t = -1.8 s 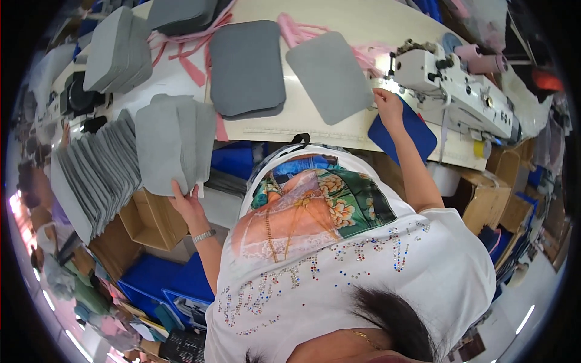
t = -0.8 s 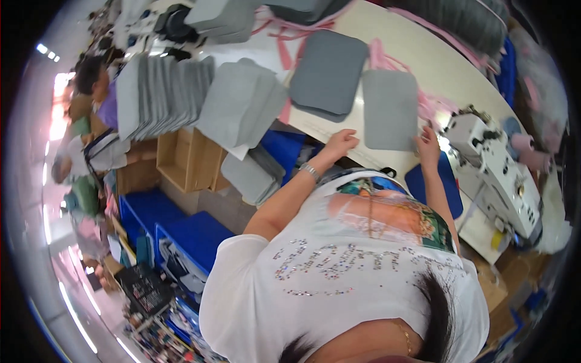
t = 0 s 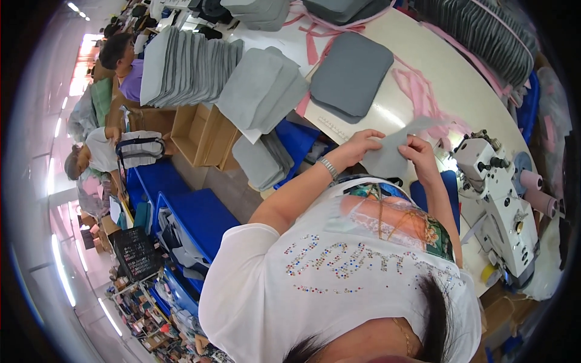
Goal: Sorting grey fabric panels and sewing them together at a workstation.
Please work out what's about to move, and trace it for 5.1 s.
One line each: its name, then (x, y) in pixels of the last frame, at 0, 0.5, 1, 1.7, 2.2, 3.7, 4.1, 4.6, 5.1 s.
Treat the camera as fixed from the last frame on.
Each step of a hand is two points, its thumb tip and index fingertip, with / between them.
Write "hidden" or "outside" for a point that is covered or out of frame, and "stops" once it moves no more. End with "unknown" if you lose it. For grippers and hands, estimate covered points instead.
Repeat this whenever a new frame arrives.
light grey fabric panel: (398, 149) (278, 72) (256, 91) (251, 93) stops
bundle of light grey fabric panels: (247, 5) (247, 5) (247, 5) (247, 5) (247, 5) outside stops
left hand: (380, 143)/(384, 139) (236, 74)/(241, 63) (227, 99)/(233, 92) (260, 3)/outside (255, 7)/(255, 3) (259, 10)/(256, 3) stops
right hand: (400, 148)/(399, 147) (327, 141)/(317, 128) (264, 217)/(208, 179) (409, 101)/(405, 110) (408, 108)/(405, 119) stops

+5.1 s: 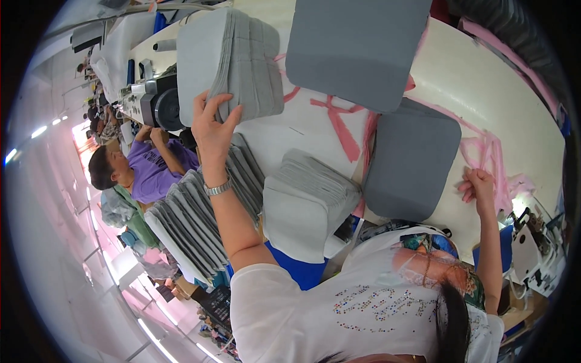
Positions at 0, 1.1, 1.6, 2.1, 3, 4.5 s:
bundle of light grey fabric panels: (208, 62) (208, 63) (207, 63) (181, 60) (445, 217) (463, 231)
left hand: (239, 109)/(227, 97) (243, 110)/(229, 97) (232, 112)/(230, 96) (183, 108)/(181, 92) (425, 250)/(432, 229) (442, 269)/(446, 263)
right hand: (469, 168)/(466, 180) (468, 168)/(465, 180) (468, 167)/(465, 178) (460, 185)/(459, 195) (465, 223)/(438, 208) (471, 241)/(459, 211)

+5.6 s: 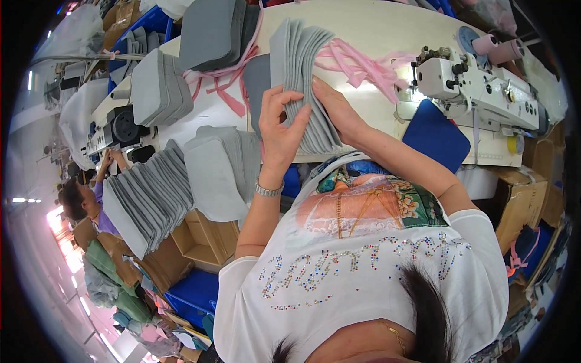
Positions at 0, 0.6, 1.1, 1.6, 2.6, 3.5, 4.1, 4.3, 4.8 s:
bundle of light grey fabric panels: (301, 77) (256, 127) (218, 176) (210, 182) stops
navy blue panel: (437, 136) (437, 136) (437, 136) (434, 138) (453, 157) (299, 128) (316, 33) (273, 13) (274, 10)
bunch of pink fabric strips: (365, 68) (365, 68) (365, 68) (365, 68) (344, 51) (352, 40) stops
left hand: (308, 110)/(298, 98) (227, 159)/(213, 148) (196, 192)/(187, 182) (189, 163)/(181, 150) (354, 64)/(350, 46) (268, 135)/(249, 125) (187, 77)/(187, 72) (185, 52)/(191, 56) (197, 56)/(208, 55)
right hand: (314, 80)/(297, 75) (276, 135)/(260, 123) (277, 182)/(275, 177) (442, 146)/(456, 126) (473, 149)/(468, 142) (322, 120)/(316, 117) (318, 19)/(309, 20) (289, 16)/(283, 19) (269, 21)/(265, 22)

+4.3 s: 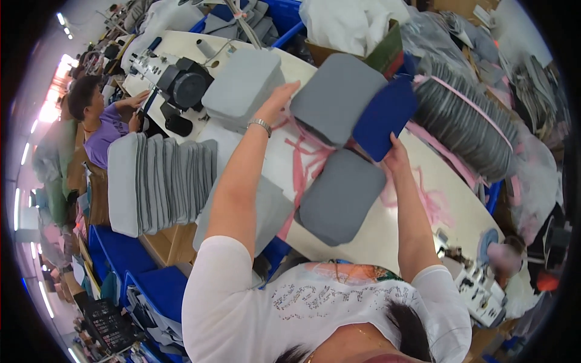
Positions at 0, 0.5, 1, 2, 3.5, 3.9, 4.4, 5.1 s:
navy blue panel: (384, 118) (382, 108) (376, 96) (360, 110) (382, 272) (399, 273) (394, 272) (426, 294)
tall stack of dark grey panels: (338, 100) (339, 102) (331, 98) (323, 86) hidden hidden hidden (314, 114)
red folding chair: (348, 344) (348, 344) (348, 344) (348, 344) (283, 346) (283, 335) (285, 317) hidden
left hand: (298, 84)/(295, 88) (302, 95)/(309, 104) (295, 98)/(303, 107) (289, 100)/(279, 98) (319, 315)/(319, 314) (322, 315)/(315, 314) (327, 293)/(323, 289) (302, 277)/(301, 276)
right hand: (392, 132)/(385, 128) (375, 120)/(370, 116) (368, 104)/(365, 101) (364, 103)/(365, 102) (407, 263)/(404, 261) (414, 274)/(412, 272) (411, 277)/(407, 277) (390, 285)/(392, 275)

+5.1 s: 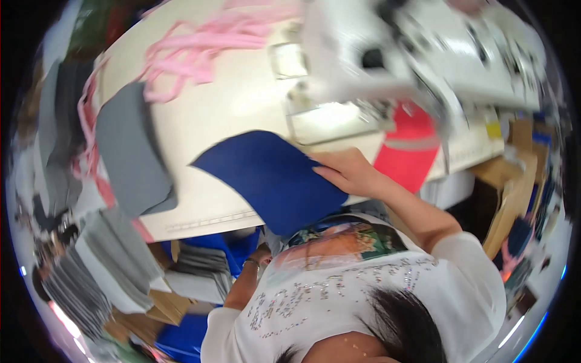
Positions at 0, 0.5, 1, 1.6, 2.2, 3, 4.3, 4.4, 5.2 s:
navy blue panel: (272, 180) (304, 173) (388, 155) (399, 223) hidden hidden hidden hidden hidden
red fabric piece: (409, 150) (409, 150) (409, 150) (394, 209) hidden hidden hidden hidden hidden
left hand: (272, 226)/(274, 224) (264, 221)/(263, 217) (246, 215)/(244, 211) (235, 208)/(232, 204) (242, 218)/(241, 215) (258, 166)/(246, 172) (133, 277)/(130, 280) (138, 277)/(134, 280) (214, 48)/(216, 24)
right hand: (318, 171)/(305, 156) (345, 176)/(343, 158) (410, 162)/(418, 155) (411, 208)/(413, 200) (380, 110)/(380, 104) (366, 149)/(363, 143) (327, 220)/(326, 213) (325, 222)/(324, 215) (311, 184)/(304, 178)

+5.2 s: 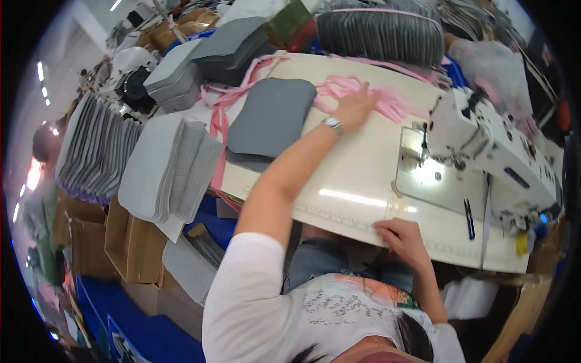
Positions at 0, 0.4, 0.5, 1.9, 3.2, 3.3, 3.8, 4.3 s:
bunch of pink fabric strips: (368, 98) (326, 69) (302, 68) (231, 109) stops
dark grey fabric panel: (271, 118) (271, 118) (271, 118) (361, 164) (360, 201) (362, 156) (371, 197) (371, 186)
light grey fabric panel: (147, 165) (147, 165) (147, 165) (147, 165) (320, 208) (344, 212) (369, 228) (374, 224)
left hand: (364, 109)/(374, 95) (299, 53)/(298, 52) (266, 69)/(265, 66) (319, 185)/(314, 179) (324, 191)/(319, 189) (369, 218)/(365, 212) (373, 224)/(368, 206) (367, 207)/(363, 202)
right hand: (383, 232)/(379, 225) (388, 236)/(383, 230) (387, 235)/(382, 229) (377, 160)/(377, 148) (376, 188)/(375, 176) (376, 192)/(375, 185) (379, 228)/(384, 220) (383, 227)/(390, 222)

